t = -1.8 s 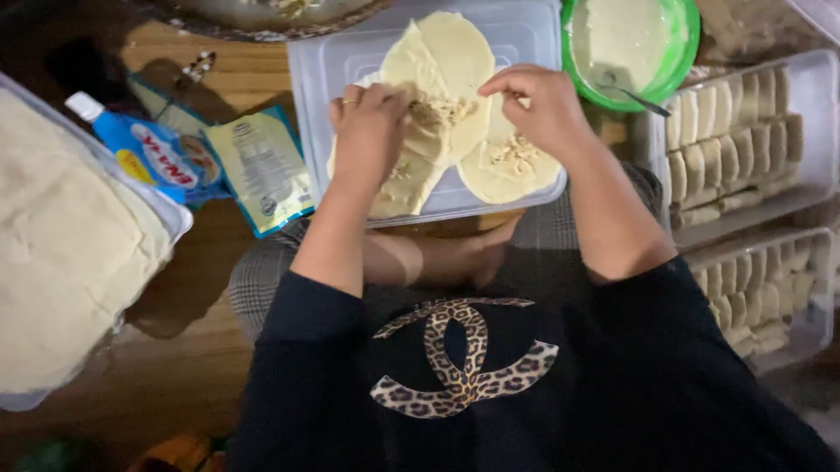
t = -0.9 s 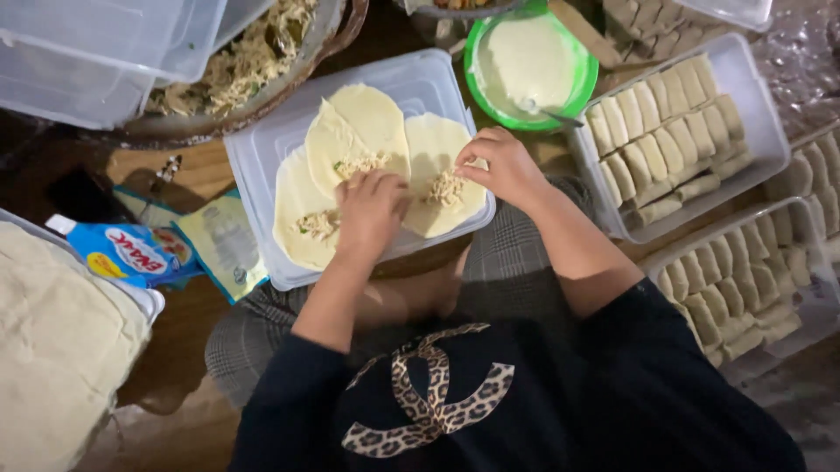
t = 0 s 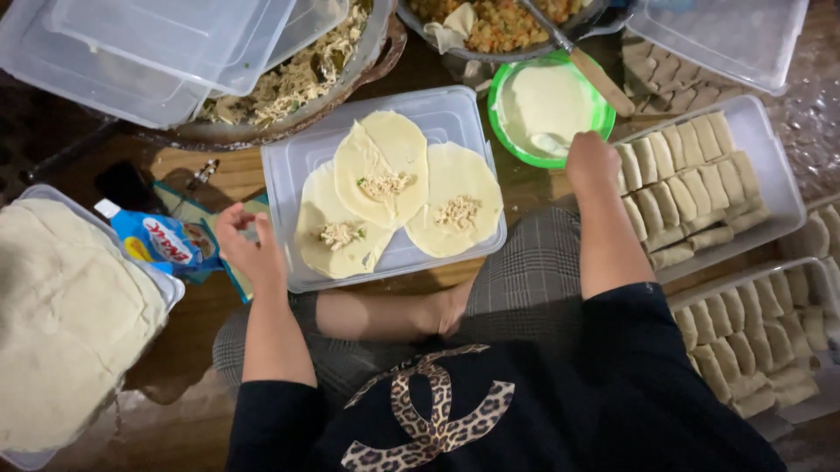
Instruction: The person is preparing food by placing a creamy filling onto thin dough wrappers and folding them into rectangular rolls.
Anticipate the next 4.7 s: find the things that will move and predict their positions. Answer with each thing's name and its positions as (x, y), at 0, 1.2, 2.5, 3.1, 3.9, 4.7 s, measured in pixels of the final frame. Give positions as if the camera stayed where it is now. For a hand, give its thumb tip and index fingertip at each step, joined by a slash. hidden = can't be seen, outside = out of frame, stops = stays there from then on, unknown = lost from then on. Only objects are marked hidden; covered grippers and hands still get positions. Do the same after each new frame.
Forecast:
metal spoon: (562, 148) (517, 142) (550, 149) (489, 214) (565, 158) (356, 236)
right hand: (582, 154)/(580, 155) (540, 158)/(537, 147) (565, 153)/(565, 154) (522, 223)/(513, 218) (581, 160)/(570, 161) (392, 243)/(379, 233)

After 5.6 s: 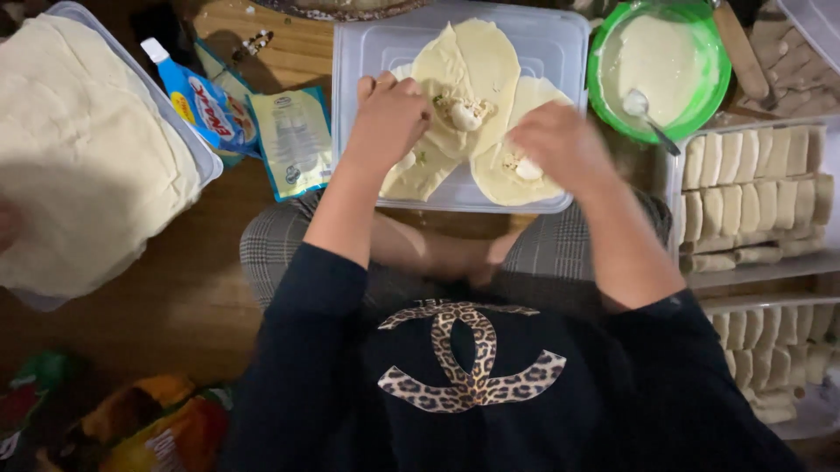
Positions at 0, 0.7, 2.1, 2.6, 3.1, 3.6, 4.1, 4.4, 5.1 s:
thin dough wrapper with filling: (465, 87) (467, 83) (467, 82) (479, 82) (470, 77) (471, 78) (470, 67) (470, 65) (469, 54)
left hand: (416, 118)/(421, 135) (436, 105)/(434, 99) (430, 103)/(425, 100) (455, 143)/(459, 110) (453, 127)/(448, 98) (455, 115)/(453, 106) (458, 94)/(446, 82) (454, 95)/(449, 85) (451, 57)/(457, 47)
right hand: (543, 135)/(513, 138) (493, 97)/(497, 90) (499, 126)/(498, 102) (503, 109)/(502, 109) (476, 114)/(475, 108) (475, 122)/(475, 98) (482, 88)/(484, 80) (479, 109)/(483, 94) (485, 71)/(481, 50)

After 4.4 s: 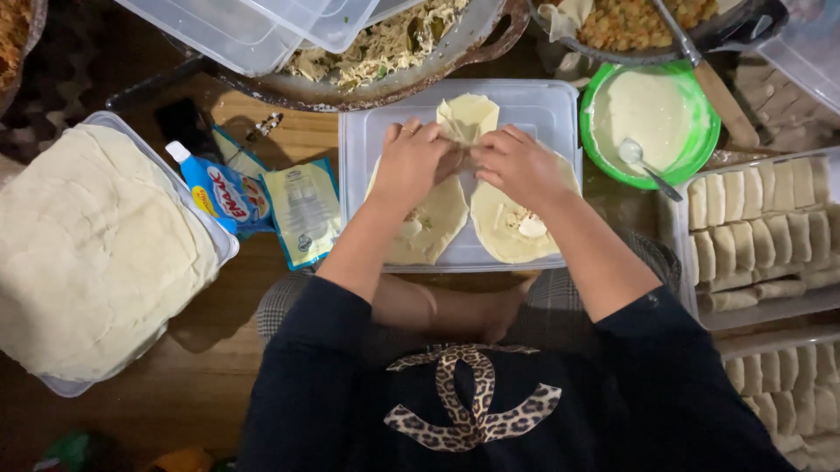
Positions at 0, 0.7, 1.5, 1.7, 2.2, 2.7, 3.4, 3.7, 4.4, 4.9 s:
thin dough wrapper with filling: (466, 130) (464, 116) (467, 127) (473, 127) (482, 155) (489, 265) (724, 279) (818, 207) hidden hidden
left hand: (452, 163)/(447, 153) (447, 127)/(452, 117) (444, 121)/(442, 118) (450, 130)/(459, 121) (468, 184)/(496, 158) (422, 248)/(510, 237) (606, 337)/(605, 316) (517, 289)/(523, 287) (482, 270)/(482, 260) (495, 228)/(511, 213)
right hand: (478, 173)/(480, 159) (481, 136)/(475, 118) (489, 125)/(491, 125) (500, 119)/(486, 115) (482, 133)/(489, 118) (478, 343)/(513, 245) (738, 267)/(729, 252) (796, 208)/outside (765, 198)/(784, 196) (550, 224)/(533, 218)

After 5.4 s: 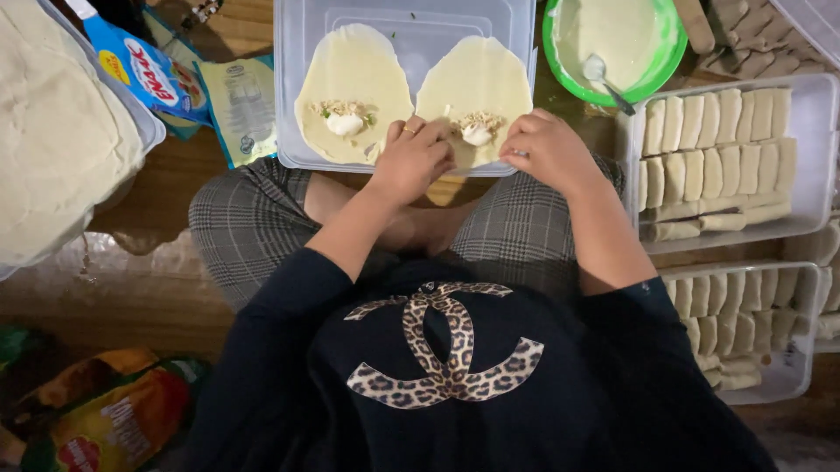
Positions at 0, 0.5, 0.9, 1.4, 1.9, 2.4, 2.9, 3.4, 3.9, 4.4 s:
thin dough wrapper with filling: (474, 102) (476, 87) (476, 87) (473, 93) (487, 93) (475, 92) (473, 89) (473, 85) (476, 91) (478, 78)
left hand: (451, 168)/(445, 156) (443, 108)/(437, 106) (445, 116)/(444, 114) (421, 142)/(416, 132) (453, 140)/(468, 125) (465, 152)/(457, 109) (473, 155)/(476, 115) (480, 160)/(490, 120) (466, 146)/(465, 118) (462, 92)/(451, 71)
right hand: (505, 161)/(510, 155) (503, 110)/(504, 106) (468, 140)/(463, 115) (458, 147)/(447, 134) (529, 139)/(531, 131) (491, 129)/(489, 126) (504, 88)/(513, 84) (502, 82)/(511, 81) (479, 137)/(488, 117) (491, 90)/(489, 82)

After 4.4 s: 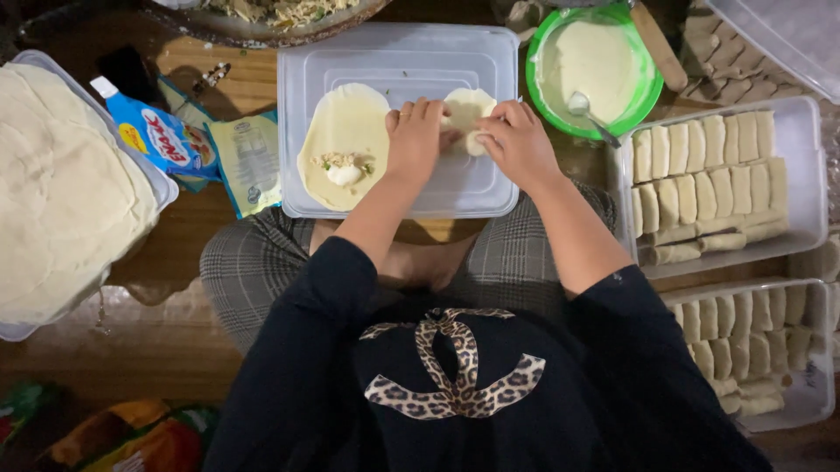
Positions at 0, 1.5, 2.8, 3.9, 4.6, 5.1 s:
thin dough wrapper with filling: (469, 122) (474, 86) (608, 158) (763, 138) hidden hidden
left hand: (454, 135)/(442, 118) (456, 83)/(460, 62) (499, 191)/(509, 150) (276, 145)/(276, 141) (322, 210)/(315, 202) (326, 151)/(316, 152)
right hand: (480, 134)/(479, 127) (491, 107)/(490, 72) (611, 156)/(603, 145) (753, 151)/(764, 137) (368, 207)/(371, 203) (339, 171)/(330, 162)

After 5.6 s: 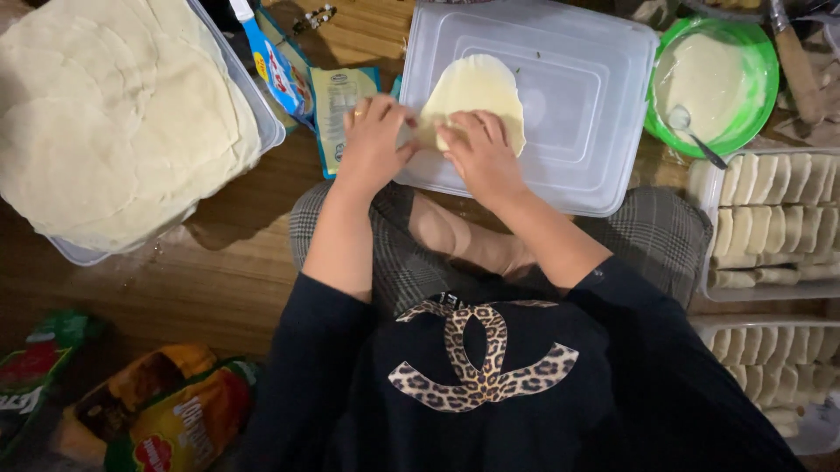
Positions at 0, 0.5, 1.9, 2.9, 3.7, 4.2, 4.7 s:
thin dough wrapper with filling: (472, 105) (481, 112) (485, 101) (489, 83) (503, 46) (565, 124) outside
left hand: (418, 142)/(407, 128) (446, 140)/(450, 135) (461, 108)/(450, 114) (459, 97)/(468, 79) (475, 69)/(491, 37) (478, 65)/(562, 98) (611, 171)/(662, 210)
right hand: (449, 150)/(442, 128) (517, 167)/(519, 151) (492, 131)/(490, 124) (490, 118)/(491, 83) (507, 83)/(515, 48) (585, 92)/(594, 42) (721, 266)/(703, 207)

